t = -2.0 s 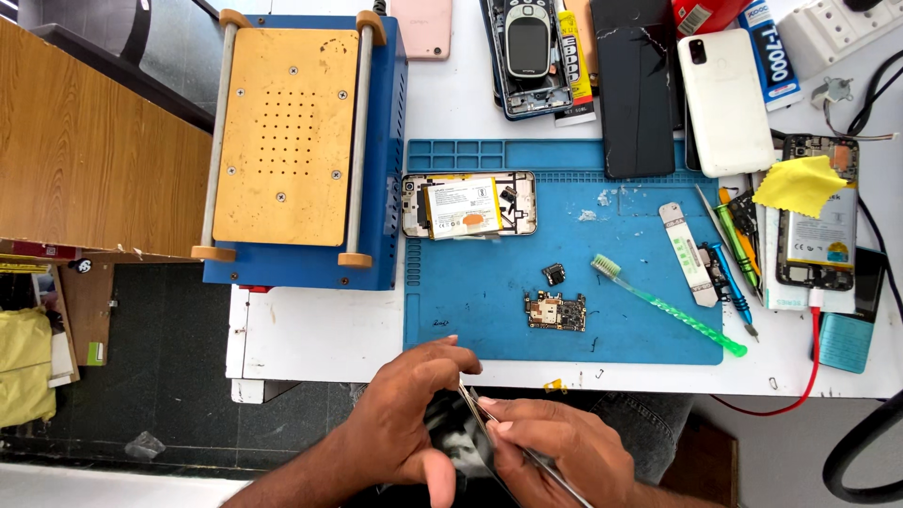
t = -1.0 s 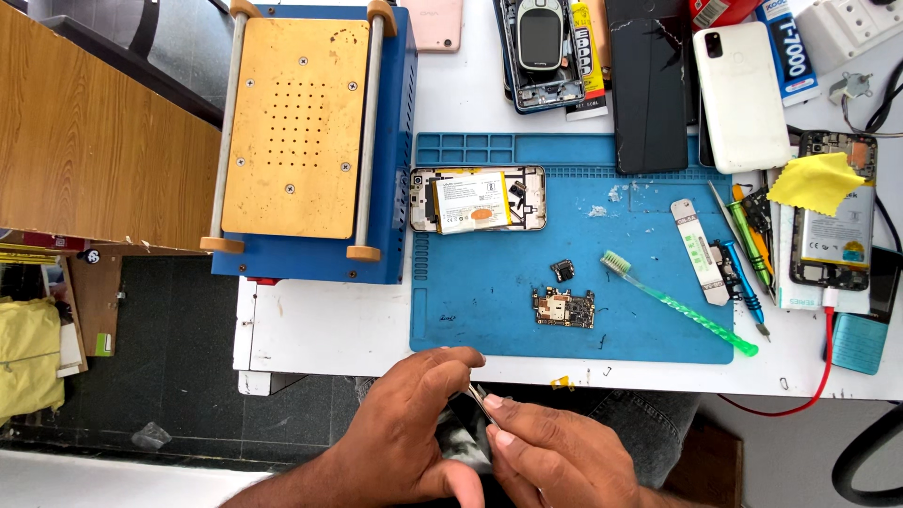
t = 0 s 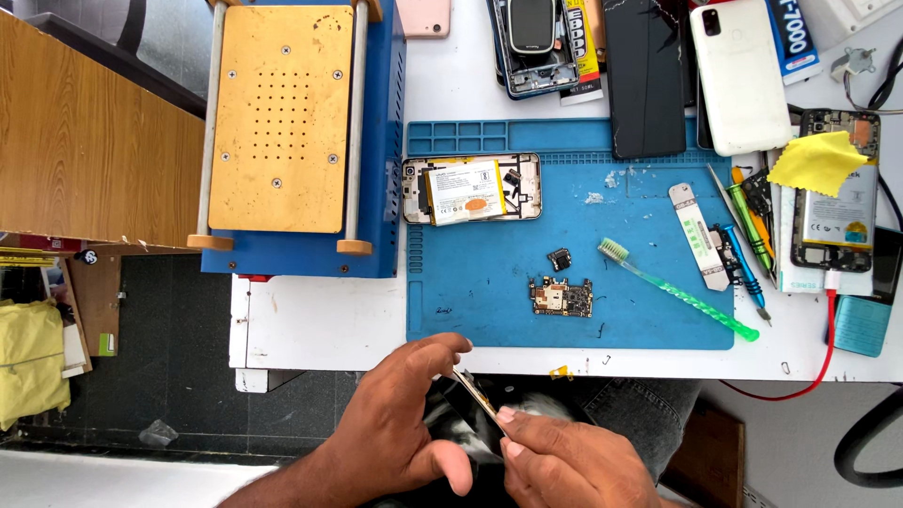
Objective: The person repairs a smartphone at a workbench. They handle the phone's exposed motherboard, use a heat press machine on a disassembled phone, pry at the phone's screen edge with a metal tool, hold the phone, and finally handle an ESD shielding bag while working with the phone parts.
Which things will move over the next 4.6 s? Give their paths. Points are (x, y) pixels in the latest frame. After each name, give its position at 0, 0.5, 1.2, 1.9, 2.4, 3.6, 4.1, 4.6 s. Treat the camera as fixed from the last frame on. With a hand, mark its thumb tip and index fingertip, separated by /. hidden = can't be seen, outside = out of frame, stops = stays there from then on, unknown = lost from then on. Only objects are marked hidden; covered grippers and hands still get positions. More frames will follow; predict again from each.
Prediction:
white smartphone with black screen: (487, 426) (488, 422) (492, 418) (489, 409) (487, 384) (485, 395) stops
thin metal blade tool: hidden hidden hidden (559, 441) (539, 432) hidden hidden hidden
left hand: (471, 484)/(450, 358) (465, 464)/(447, 342) (455, 429)/(451, 341) (476, 467)/(465, 339) (462, 434)/(465, 333) (463, 437)/(455, 346) (468, 455)/(457, 352) (477, 451)/(463, 360)
right hand: (503, 447)/(522, 449) (524, 453)/(544, 466) (550, 463)/(564, 474) (506, 410)/(522, 396) (496, 395)/(511, 385) (490, 418)/(504, 413) (491, 411)/(508, 404) (486, 403)/(502, 402)

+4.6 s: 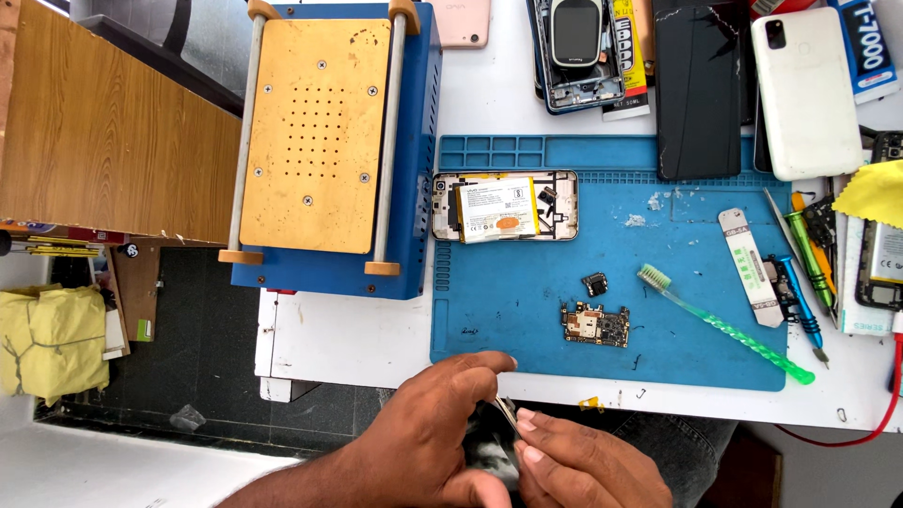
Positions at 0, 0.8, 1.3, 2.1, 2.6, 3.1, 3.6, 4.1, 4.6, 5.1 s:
white smartphone with black screen: (516, 443) (520, 452) (521, 452) (517, 449) (531, 469) (567, 491) outside (587, 507) outside outside
left hand: (505, 502)/(491, 393) outside/(482, 364) (497, 506)/(475, 367) (496, 495)/(468, 369) outside/(483, 398) outside/(535, 436) outside/(571, 445) outside/(586, 447) outside/(621, 492) outside/(611, 461)
right hand: (515, 442)/(533, 446) (556, 479)/(569, 490) (574, 500)/(587, 504) (586, 504)/(600, 502) outside/(605, 496) (585, 472)/(599, 464) (612, 471)/(623, 472) (645, 493)/(664, 496) outside outside

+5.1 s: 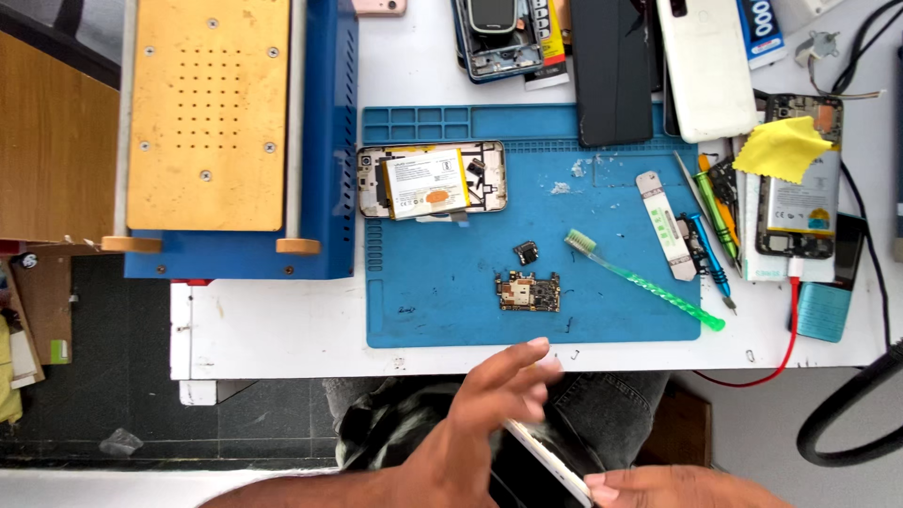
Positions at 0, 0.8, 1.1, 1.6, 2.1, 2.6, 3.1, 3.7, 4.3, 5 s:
white smartphone with black screen: (539, 468) (552, 479) (551, 478) (553, 476) (555, 474) (557, 478) (560, 480) (559, 482) (572, 504) (516, 426)
thin metal blade tool: hidden (783, 497) (802, 486) (782, 457) (784, 454) (785, 455) (783, 455) (774, 453) (778, 447) (785, 437)
left hand: (552, 507)/(533, 406) (533, 413)/(625, 414) (540, 401)/(634, 416) (533, 399)/(625, 416) (535, 401)/(626, 416) (533, 405)/(624, 415) (531, 409)/(623, 413) (532, 415)/(621, 421) outside/(615, 426) (563, 495)/(595, 442)
right hand: outside/(630, 494) (664, 471)/(690, 468) (661, 466)/(682, 461) (660, 452)/(684, 448) (658, 449)/(680, 443) (659, 451)/(681, 446) (654, 451)/(676, 448) (652, 454)/(676, 448) outside (694, 497)/(729, 463)

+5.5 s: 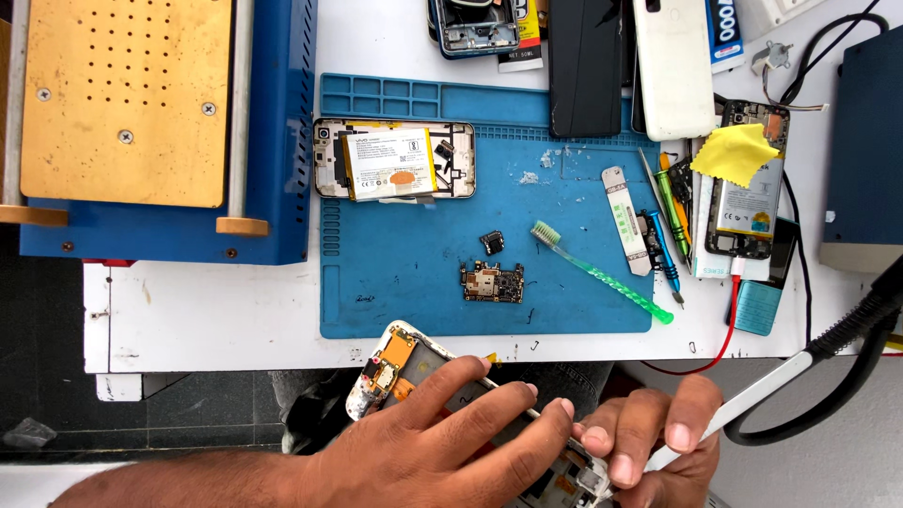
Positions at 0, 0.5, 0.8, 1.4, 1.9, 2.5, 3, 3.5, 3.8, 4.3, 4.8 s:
white smartphone with black screen: (477, 419) (476, 419) (519, 472) (477, 452) (479, 447) (482, 450) (483, 450) (473, 449) (439, 438) (432, 458) (429, 478)
thin metal blade tool: (714, 422) (707, 418) (696, 419) (658, 405) (646, 402) (644, 401) (645, 396) (697, 365) (658, 292) (577, 215) (612, 213)
left hand: (513, 479)/(545, 432) (521, 488)/(556, 429) (506, 501)/(530, 349) (451, 370)/(540, 361) (455, 362)/(536, 354) (458, 365)/(536, 354) (461, 366)/(541, 355) (445, 363)/(530, 362) (393, 341)/(494, 353) (388, 362)/(483, 378) (386, 381)/(486, 399)
right hand: (634, 484)/(667, 439) (629, 477)/(664, 434) (619, 463)/(626, 434) (567, 405)/(588, 398) (561, 399)/(584, 393) (559, 394)/(580, 391) (559, 392)/(580, 390) (629, 352)/(642, 349) (586, 313)/(596, 284) (585, 284)/(589, 263) (618, 265)/(627, 253)

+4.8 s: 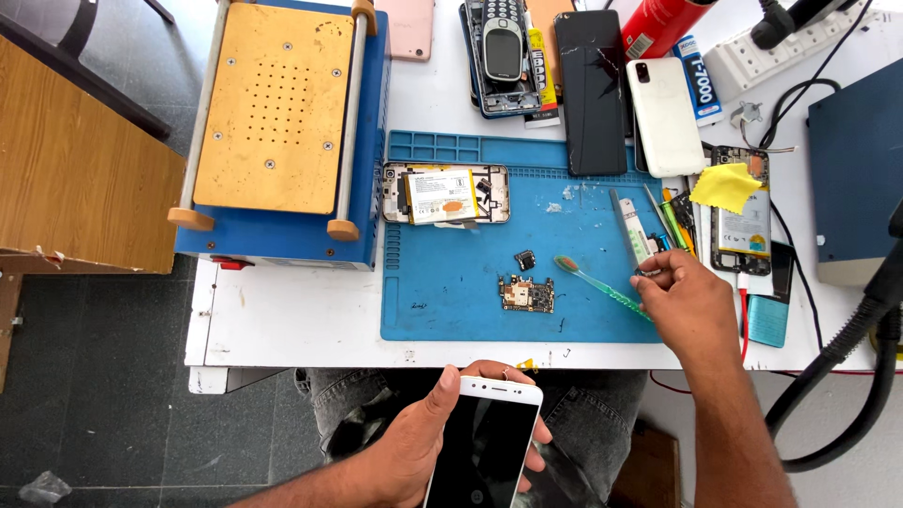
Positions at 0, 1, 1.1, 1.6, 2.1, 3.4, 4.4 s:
white smartphone with black screen: (483, 450) (500, 457) (499, 460) (498, 464) (495, 457) (401, 355) (401, 355)
stack of opened phone, yellow cloth and flat white box: (739, 213) (739, 213) (739, 213) (739, 213) (739, 213) (764, 204) (742, 216)
left hand: (445, 360)/(528, 387) (481, 367)/(548, 400) (477, 370)/(547, 402) (480, 373)/(541, 402) (475, 367)/(532, 404) (352, 273)/(428, 289) (352, 274)/(429, 289)
right hand: (636, 283)/(642, 273) (543, 389)/(544, 383) (540, 390)/(543, 384) (547, 410)/(532, 395) (536, 398)/(546, 388) (743, 233)/(822, 156) (710, 265)/(762, 182)

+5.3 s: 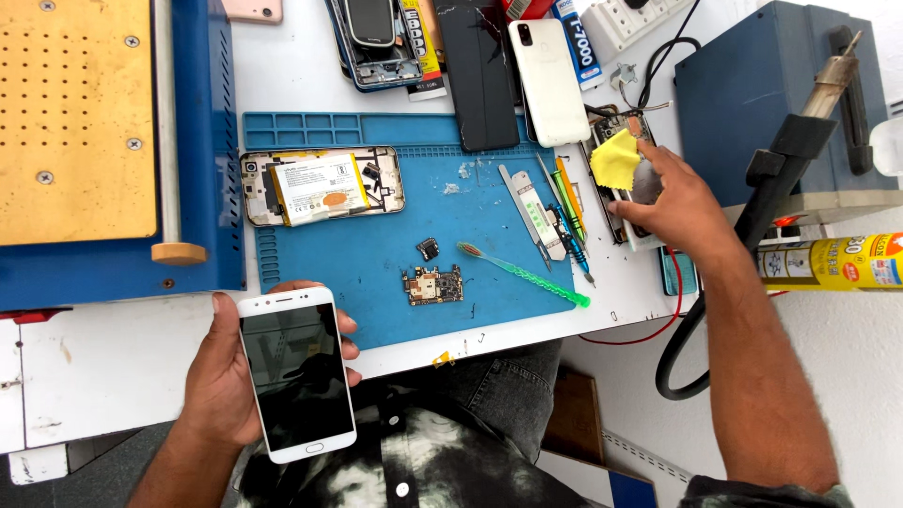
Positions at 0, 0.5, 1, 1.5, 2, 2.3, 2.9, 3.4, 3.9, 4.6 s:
white smartphone with black screen: (296, 374) (296, 376) (299, 375) (298, 375) (298, 376) (297, 376) (306, 391) (369, 391) (348, 371) (340, 376)
black phone display panel: (604, 196) (604, 196) (604, 196) (604, 196) (597, 203) (596, 222) (603, 280) (453, 280) (393, 260) (382, 275)
left hand: (218, 292)/(321, 293) (199, 306)/(310, 293) (203, 301)/(315, 294) (202, 303)/(313, 295) (201, 304)/(313, 292) (201, 304)/(313, 294) (215, 311)/(334, 301) (303, 320)/(385, 303) (266, 307)/(356, 272) (258, 308)/(359, 283)
right hand: (616, 211)/(647, 142) (665, 270)/(653, 260) (669, 255)/(657, 245) (638, 267)/(643, 264) (616, 254)/(622, 252) (630, 273)/(632, 270) (628, 353)/(631, 334) (481, 349)/(476, 320) (483, 357)/(487, 346) outside

